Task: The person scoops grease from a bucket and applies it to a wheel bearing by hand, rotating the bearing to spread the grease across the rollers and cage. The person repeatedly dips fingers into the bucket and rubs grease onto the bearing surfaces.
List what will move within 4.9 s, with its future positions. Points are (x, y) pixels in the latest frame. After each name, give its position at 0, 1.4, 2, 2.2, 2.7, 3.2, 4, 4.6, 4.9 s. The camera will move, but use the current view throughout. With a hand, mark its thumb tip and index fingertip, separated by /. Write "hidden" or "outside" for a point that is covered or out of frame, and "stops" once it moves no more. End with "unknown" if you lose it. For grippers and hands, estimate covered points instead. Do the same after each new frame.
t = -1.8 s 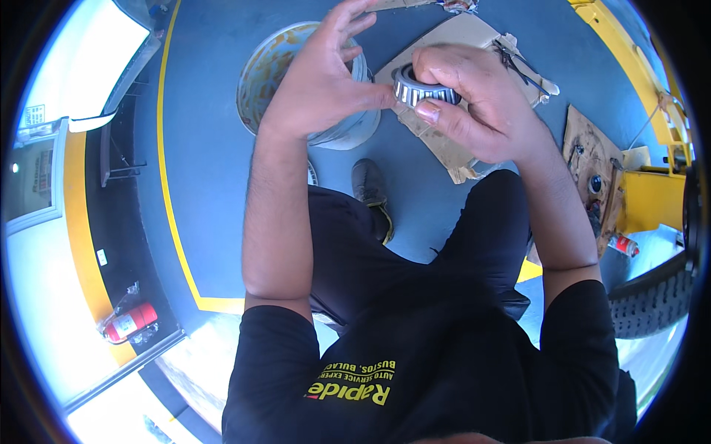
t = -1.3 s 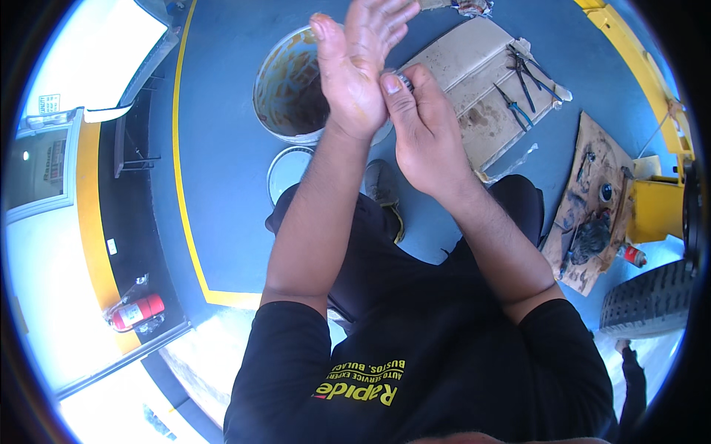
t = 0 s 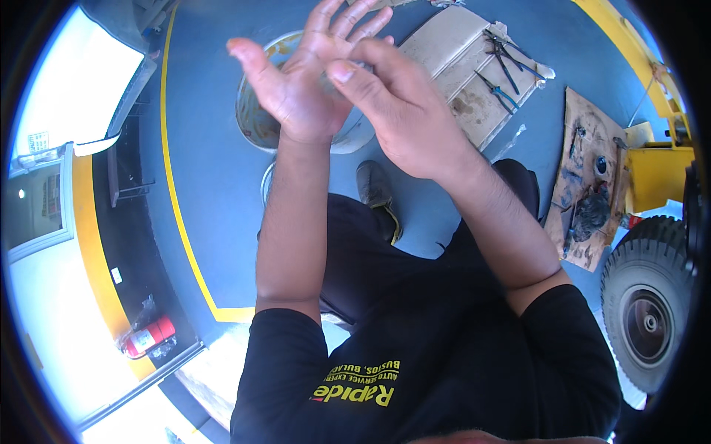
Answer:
tapered roller wheel bearing: (364, 69) (364, 112) (351, 111) (367, 65) (382, 96) (452, 2) (427, 58) (434, 68) (450, 95)
left hand: (216, 63)/outside (188, 68)/outside (214, 71)/outside (229, 61)/outside (228, 48)/outside (446, 232)/(469, 116) (439, 150)/(448, 87) (440, 185)/(463, 112) (446, 198)/(481, 126)
right hand: (335, 72)/(347, 65) (365, 150)/(367, 123) (344, 130)/(351, 96) (346, 96)/(357, 58) (374, 92)/(375, 76) outside/(462, 4) (413, 57)/(429, 51) (429, 71)/(419, 66) (456, 78)/(448, 87)

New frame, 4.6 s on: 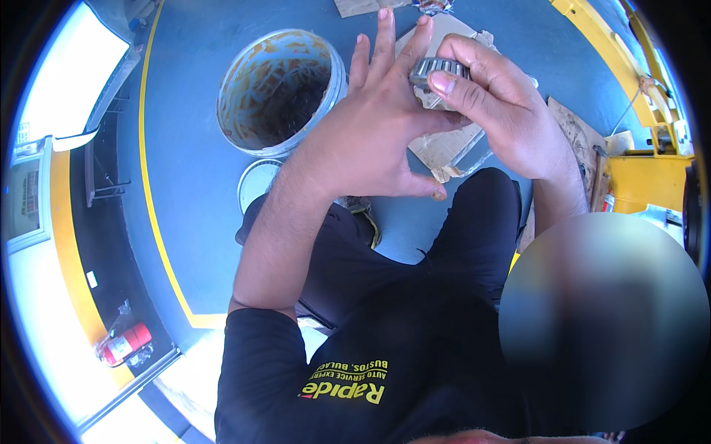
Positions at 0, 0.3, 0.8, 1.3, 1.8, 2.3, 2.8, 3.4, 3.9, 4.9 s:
tapered roller wheel bearing: (438, 73) (451, 102) (485, 72) (493, 95) (491, 124) (492, 86) (403, 103) (449, 83) (481, 71) (447, 52)
left hand: (431, 191)/(457, 119) (436, 204)/(475, 133) (442, 225)/(487, 113) (430, 234)/(481, 140) (432, 219)/(456, 135) (382, 89)/(429, 20) (282, 43)/outside (328, 21)/outside (447, 44)/(503, 28) (334, 19)/(440, 7)
right hand: (434, 76)/(420, 71) (461, 85)/(447, 94) (502, 43)/(498, 70) (512, 92)/(485, 97) (498, 139)/(501, 126) (517, 66)/(500, 90) (424, 98)/(409, 121) (439, 56)/(422, 62) (496, 65)/(477, 86) (439, 55)/(431, 56)

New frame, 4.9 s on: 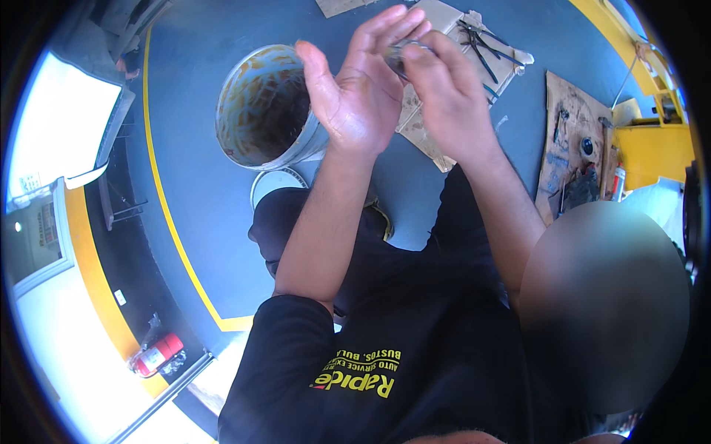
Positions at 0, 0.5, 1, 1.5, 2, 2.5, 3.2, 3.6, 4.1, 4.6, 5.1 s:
tapered roller wheel bearing: (404, 59) (402, 112) (429, 68) (418, 85) (466, 96) (476, 101) (496, 91) (476, 122) (438, 96) (428, 92) (513, 49)
left hand: (288, 50)/(395, 10) (331, 42)/(411, 31) (338, 58)/(436, 25) (383, 133)/(431, 3) (444, 181)/(442, 23) (452, 130)/outside (462, 139)/(435, 24) (450, 143)/(463, 81) (412, 56)/(462, 16) (321, 13)/outside (238, 69)/outside
right hand: (394, 65)/(390, 64) (401, 107)/(393, 96) (428, 72)/(418, 76) (432, 68)/(416, 69) (482, 58)/(474, 84) (495, 87)/(494, 107) (513, 65)/(510, 88) (476, 111)/(452, 109) (433, 98)/(435, 75) (447, 74)/(434, 61) (533, 35)/(519, 61)

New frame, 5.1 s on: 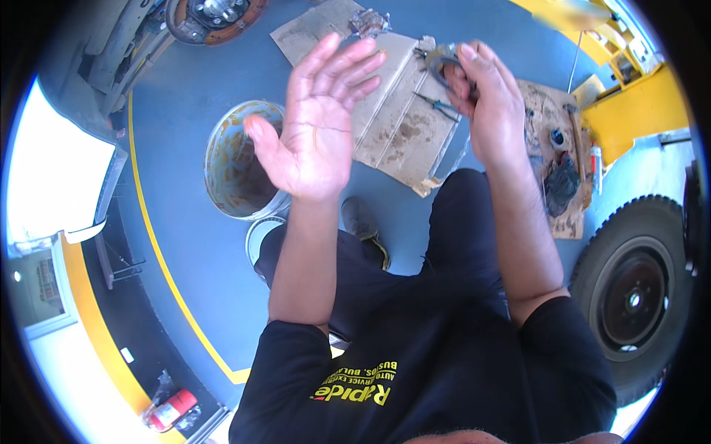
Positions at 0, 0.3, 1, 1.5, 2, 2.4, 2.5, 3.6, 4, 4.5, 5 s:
tapered roller wheel bearing: (447, 67) (409, 80) (359, 114) (401, 101) (445, 82) (432, 80) (435, 84) (384, 119) (366, 137) (393, 123) (384, 122)
left hand: (226, 125)/(323, 31) (230, 161)/(315, 44) (247, 119)/(337, 39) (243, 114)/(334, 37) (234, 127)/(318, 32) (291, 109)/(341, 38) (291, 107)/(339, 36) (251, 105)/(319, 42) (271, 102)/(363, 46) (266, 90)/(362, 56) (306, 85)/(412, 67)
right hand: (460, 49)/(454, 75) (408, 86)/(419, 82) (347, 123)/(356, 103) (389, 116)/(392, 101) (440, 92)/(446, 86) (428, 81)/(420, 84) (431, 81)/(421, 83) (406, 83)/(401, 116) (368, 117)/(356, 114) (385, 156)/(393, 132) (374, 149)/(385, 123)

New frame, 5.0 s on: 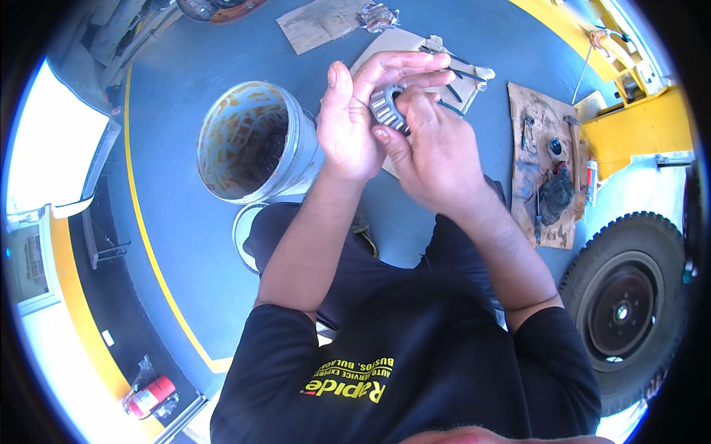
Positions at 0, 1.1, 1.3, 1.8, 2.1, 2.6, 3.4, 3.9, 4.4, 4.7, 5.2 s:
tapered roller wheel bearing: (391, 110) (438, 89) (437, 85) (436, 86) (430, 77) (411, 60) (437, 109) (390, 136) (403, 123) (406, 129) (388, 129)
left hand: (315, 63)/(425, 56) (415, 95)/(418, 77) (414, 93)/(418, 73) (418, 94)/(415, 76) (403, 83)/(412, 73) (382, 74)/(396, 70) (277, 71)/(359, 41) (261, 75)/(355, 32) (260, 80)/(360, 25) (298, 86)/(395, 29) (279, 98)/(392, 12)
right hand: (378, 137)/(392, 111) (445, 69)/(444, 68) (450, 114)/(465, 76) (439, 141)/(425, 84) (480, 151)/(433, 89) (410, 205)/(387, 138) (437, 102)/(425, 109) (407, 109)/(395, 125) (406, 104)/(397, 120) (417, 110)/(402, 123) (400, 105)/(387, 120)

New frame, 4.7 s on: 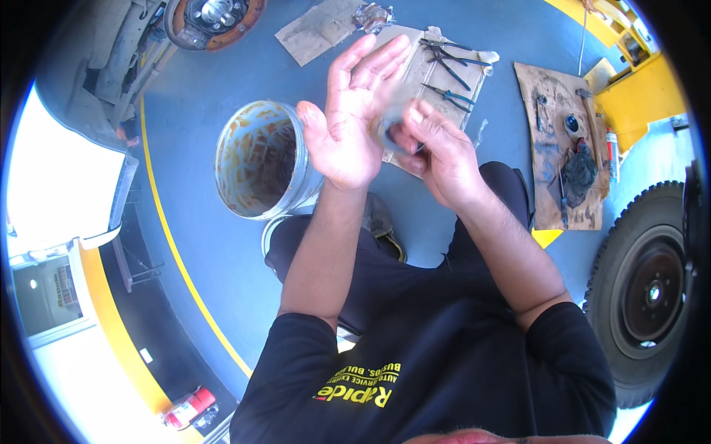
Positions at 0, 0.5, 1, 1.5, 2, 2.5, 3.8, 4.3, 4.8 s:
tapered roller wheel bearing: (400, 131) (381, 135) (390, 114) (384, 116) (448, 113) (461, 104) (383, 112) (377, 130) (385, 110)
left hand: (277, 111)/(369, 32) (258, 128)/(360, 16) (296, 86)/(375, 26) (326, 84)/(380, 33) (417, 114)/(437, 27) (453, 109)/(463, 21) (287, 81)/(395, 15) (289, 64)/(394, 23) (254, 93)/(381, 23)
right hand: (407, 111)/(396, 126) (387, 109)/(381, 125) (391, 96)/(385, 106) (395, 99)/(382, 114) (435, 97)/(431, 119) (458, 86)/(446, 98) (377, 109)/(375, 100) (372, 145)/(391, 110) (378, 137)/(387, 114)

